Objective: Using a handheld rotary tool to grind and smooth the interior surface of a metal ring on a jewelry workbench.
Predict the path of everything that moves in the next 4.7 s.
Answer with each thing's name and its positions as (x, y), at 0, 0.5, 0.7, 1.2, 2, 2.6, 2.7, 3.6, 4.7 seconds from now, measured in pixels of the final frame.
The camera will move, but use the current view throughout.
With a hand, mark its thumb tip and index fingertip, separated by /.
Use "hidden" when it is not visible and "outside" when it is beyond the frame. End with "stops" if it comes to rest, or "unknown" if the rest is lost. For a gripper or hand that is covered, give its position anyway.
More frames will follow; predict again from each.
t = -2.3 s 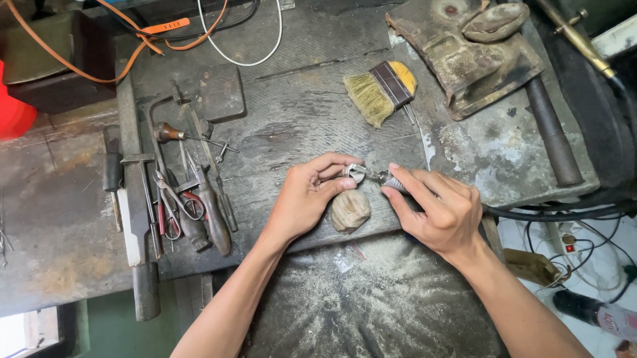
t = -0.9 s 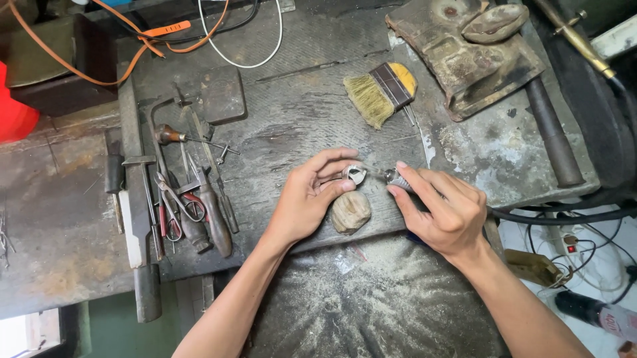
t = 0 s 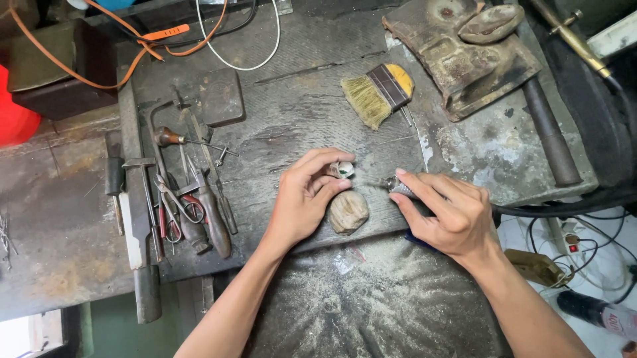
left hand: (349, 182)/(349, 157) (354, 182)/(356, 158) (354, 183)/(356, 156) (356, 180)/(360, 160) stops

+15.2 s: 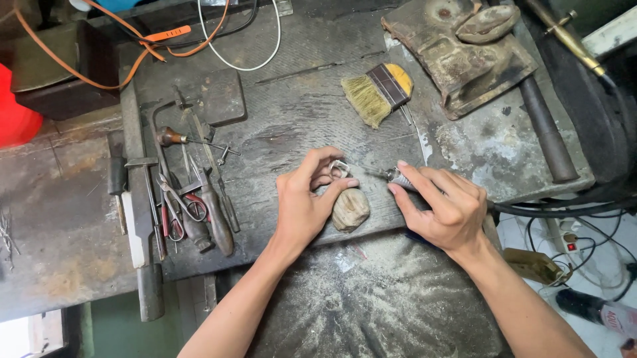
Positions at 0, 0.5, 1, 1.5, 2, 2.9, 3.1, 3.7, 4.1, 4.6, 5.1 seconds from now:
silver ring with green stone: (338, 169) (346, 170) (348, 171) (350, 171) (353, 173) (355, 176) stops
left hand: (353, 180)/(338, 156) (355, 180)/(354, 155) (355, 181)/(358, 162) (354, 182)/(359, 161) (356, 179)/(366, 162) (354, 180)/(368, 162) stops
right hand: (394, 181)/(401, 170) (392, 190)/(393, 177) stops

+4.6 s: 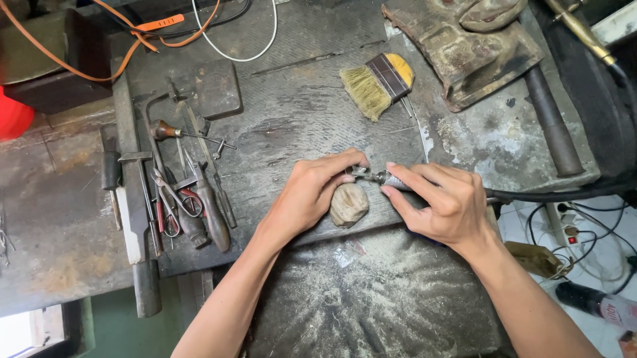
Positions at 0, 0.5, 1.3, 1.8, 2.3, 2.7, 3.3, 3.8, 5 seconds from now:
silver ring with green stone: (355, 172) (355, 173) (356, 173) (355, 173) (355, 172) (356, 172) (355, 172) (351, 167) (341, 161)
left hand: (352, 176)/(368, 159) (354, 175)/(370, 158) (352, 175)/(371, 158) (352, 175)/(370, 158) (351, 175)/(369, 158) (350, 176)/(368, 159) (352, 175)/(368, 158) (349, 175)/(360, 156) (355, 176)/(336, 156)

